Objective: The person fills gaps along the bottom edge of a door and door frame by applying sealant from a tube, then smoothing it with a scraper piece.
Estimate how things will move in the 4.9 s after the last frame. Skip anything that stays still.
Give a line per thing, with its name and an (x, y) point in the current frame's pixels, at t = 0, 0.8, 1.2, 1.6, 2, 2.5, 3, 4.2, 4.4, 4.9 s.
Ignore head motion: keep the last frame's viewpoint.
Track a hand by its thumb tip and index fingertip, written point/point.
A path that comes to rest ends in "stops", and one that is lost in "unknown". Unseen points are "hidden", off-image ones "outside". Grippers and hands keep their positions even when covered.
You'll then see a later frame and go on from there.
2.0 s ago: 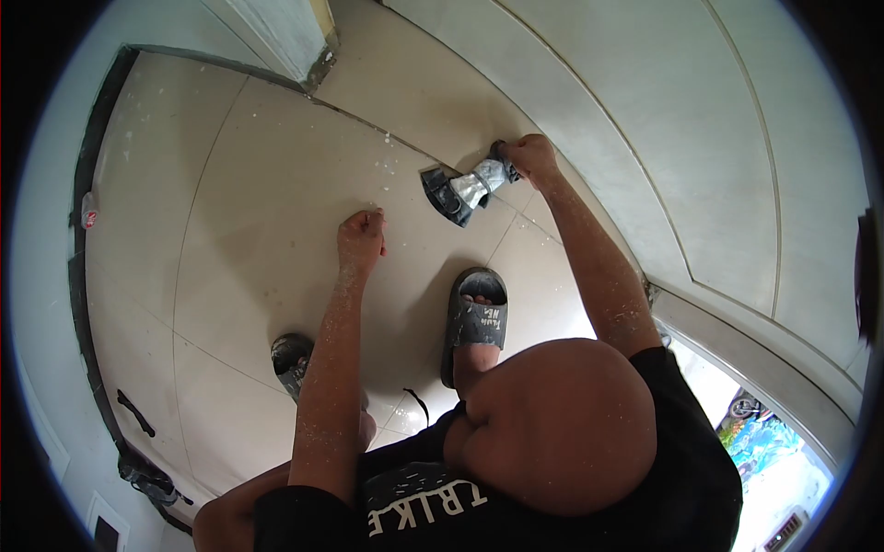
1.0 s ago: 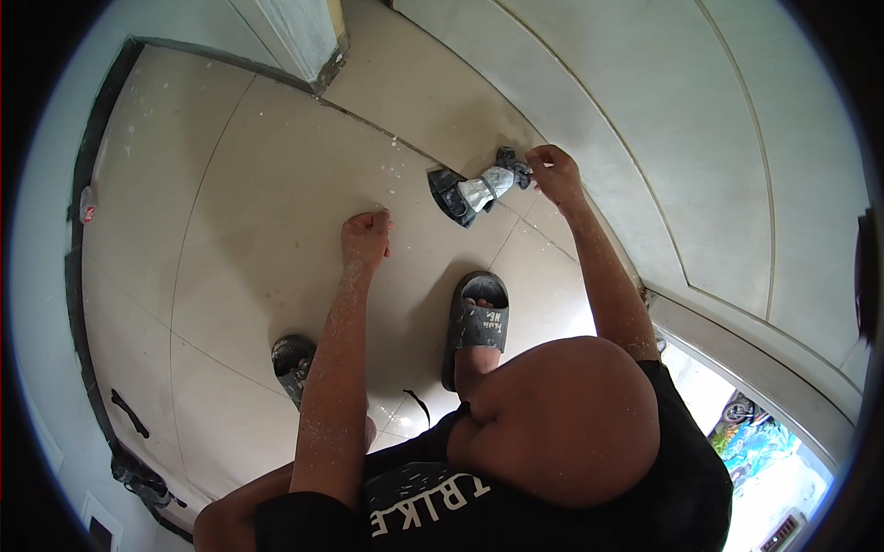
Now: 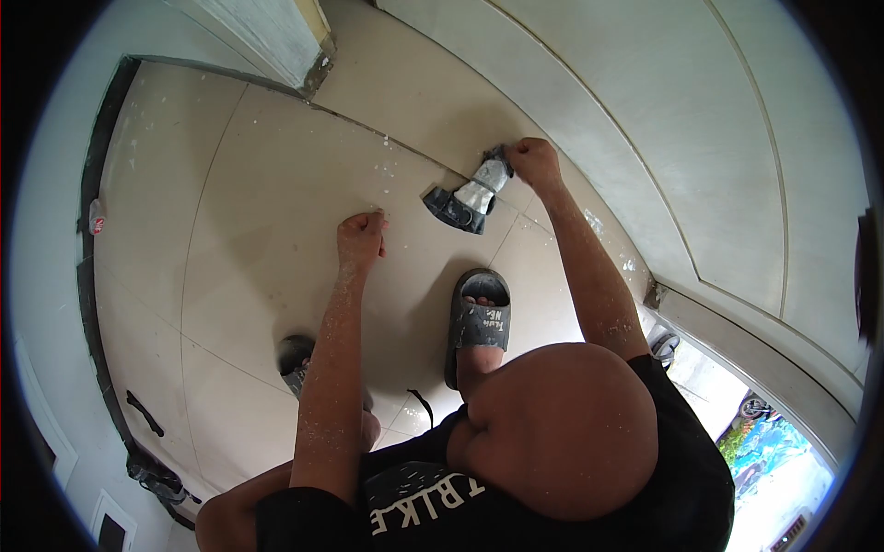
black and white rag: (471, 195) (455, 219) (458, 195) (456, 212) (443, 187) (427, 168) (431, 194) (430, 216) (447, 248) (511, 280)
left hand: (380, 210)/(385, 230) (381, 210)/(387, 228) (380, 211)/(386, 229) (381, 212)/(387, 230) (380, 213)/(385, 230) (381, 211)/(387, 230) (381, 210)/(387, 229) (376, 213)/(367, 217) (383, 213)/(371, 205) (409, 210)/(353, 189)
right hand: (506, 152)/(516, 161) (480, 162)/(496, 173) (479, 148)/(498, 165) (479, 162)/(496, 174) (458, 136)/(480, 149) (429, 114)/(455, 129) (452, 138)/(473, 152) (485, 210)/(485, 198) (505, 268)/(501, 255) (550, 303)/(548, 294)

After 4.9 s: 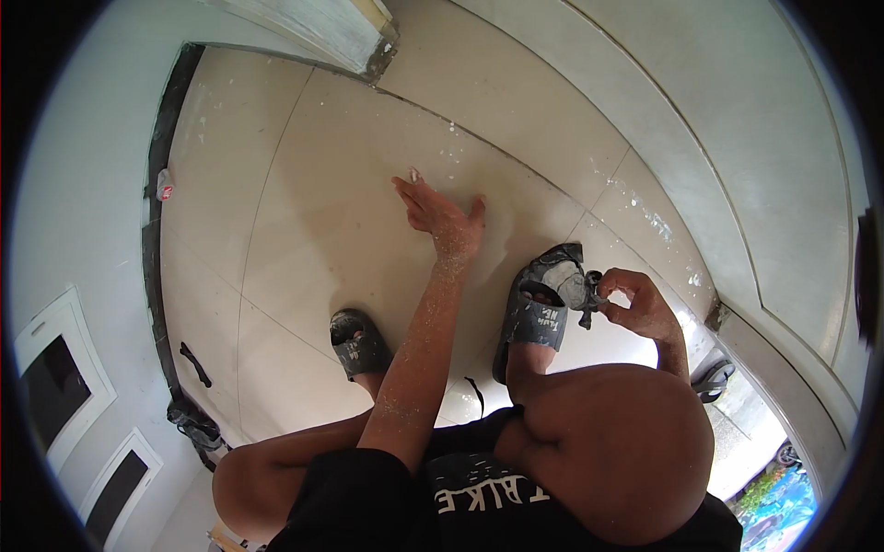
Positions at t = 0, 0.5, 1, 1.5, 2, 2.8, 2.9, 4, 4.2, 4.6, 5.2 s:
black and white rag: (566, 280) (537, 201) (523, 150) (516, 140) (521, 180) (498, 163) (487, 127) (440, 88) (428, 67) (425, 83) (419, 86)
left hand: (471, 197)/(415, 173) (526, 198)/(521, 181) (496, 173)/(488, 165) (500, 190)/(496, 179) (459, 198)/(463, 203) (460, 201)/(462, 209) (457, 200)/(459, 209) (456, 201)/(460, 208) (459, 201)/(461, 210) (460, 226)/(461, 238) (401, 180)/(407, 188)
right hand: (602, 310)/(602, 300) (547, 164)/(550, 156) (503, 98)/(528, 99) (499, 90)/(520, 96) (531, 128)/(554, 136) (496, 111)/(523, 116) (470, 81)/(498, 85) (423, 46)/(447, 36) (416, 19)/(442, 16) (430, 40)/(440, 34) (431, 39)/(438, 33)

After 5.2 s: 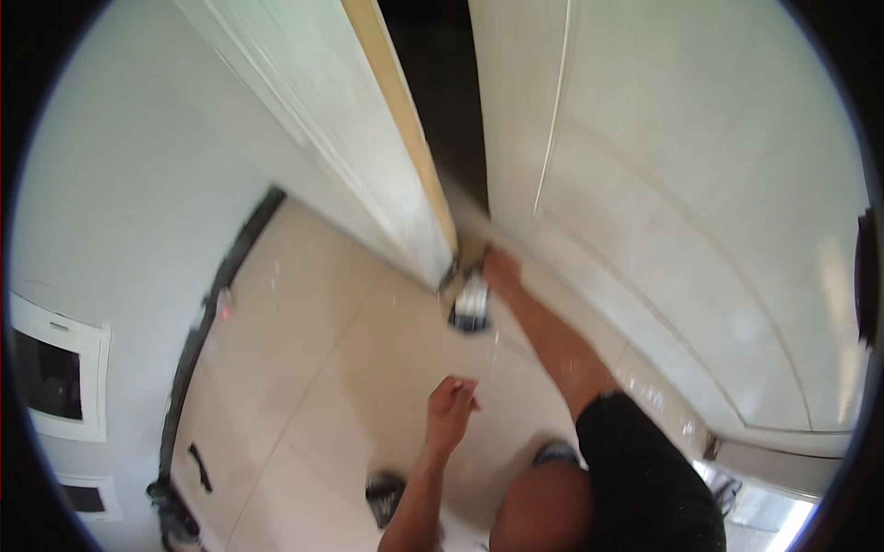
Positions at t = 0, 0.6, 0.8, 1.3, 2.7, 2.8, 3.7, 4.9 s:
black and white rag: (471, 299) (663, 506) outside outside outside outside outside (600, 528)
white panelled door: (677, 179) (677, 179) hidden hidden hidden hidden (709, 300) (709, 300)
right hand: (484, 261)/(488, 255) (509, 528)/(528, 512) outside outside outside outside outside (680, 545)/(684, 534)

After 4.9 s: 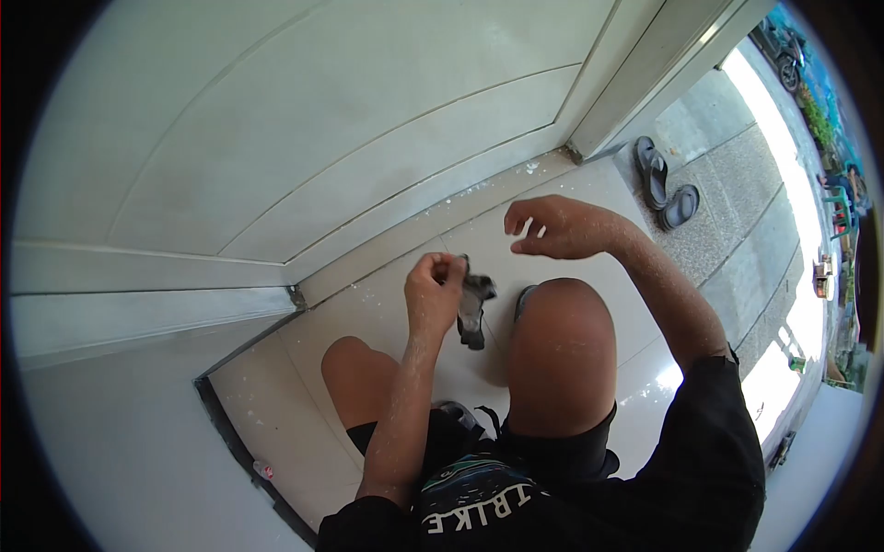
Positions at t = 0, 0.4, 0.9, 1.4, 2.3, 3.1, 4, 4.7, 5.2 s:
black and white rag: (472, 302) (432, 248) (421, 246) (420, 244) (395, 253) (428, 238) stops
left hand: (458, 263)/(448, 263) (412, 235)/(405, 234) (424, 234)/(416, 223) (436, 231)/(421, 221) (421, 238)/(398, 230) (452, 229)/(432, 215) (439, 229)/(421, 219) stops
right hand: (517, 251)/(519, 240) (483, 239)/(481, 245) (475, 268)/(473, 273) (478, 280)/(475, 283) (473, 290)/(469, 293) stops

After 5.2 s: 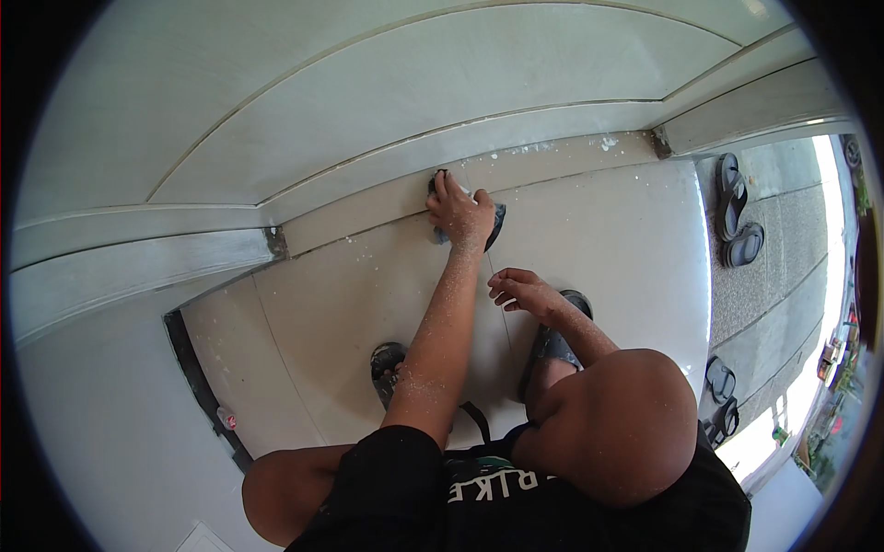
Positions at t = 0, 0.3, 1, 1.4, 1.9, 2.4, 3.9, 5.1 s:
black and white rag: (460, 210) (475, 207) (492, 207) (495, 205) (514, 221) (510, 224) (497, 227) (503, 230)
left hand: (479, 192)/(454, 176) (496, 189)/(470, 171) (520, 189)/(499, 169) (528, 188)/(510, 166) (471, 208)/(479, 200) (452, 242)/(461, 243) stops
right hand: (497, 285)/(491, 286) (493, 283)/(487, 285) (497, 283)/(488, 280) (503, 279)/(494, 277) (529, 208)/(532, 193) (515, 181)/(524, 169) (493, 186)/(497, 181) (513, 183)/(516, 184)

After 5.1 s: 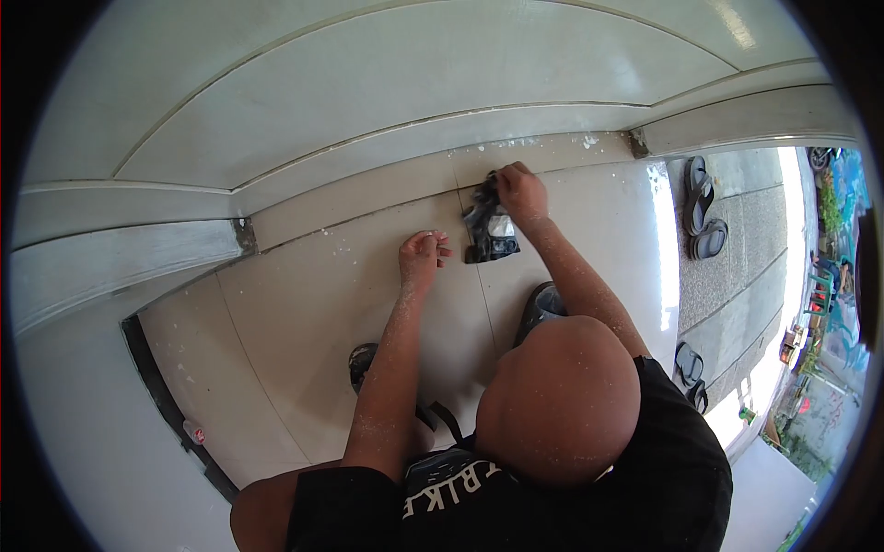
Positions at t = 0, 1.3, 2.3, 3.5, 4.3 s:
black and white rag: (490, 222) (578, 192) (606, 185) (596, 183) (611, 181)
right hand: (502, 175)/(505, 177) (583, 169)/(588, 155) (603, 153)/(605, 156) (595, 154)/(596, 154) (609, 151)/(610, 145)

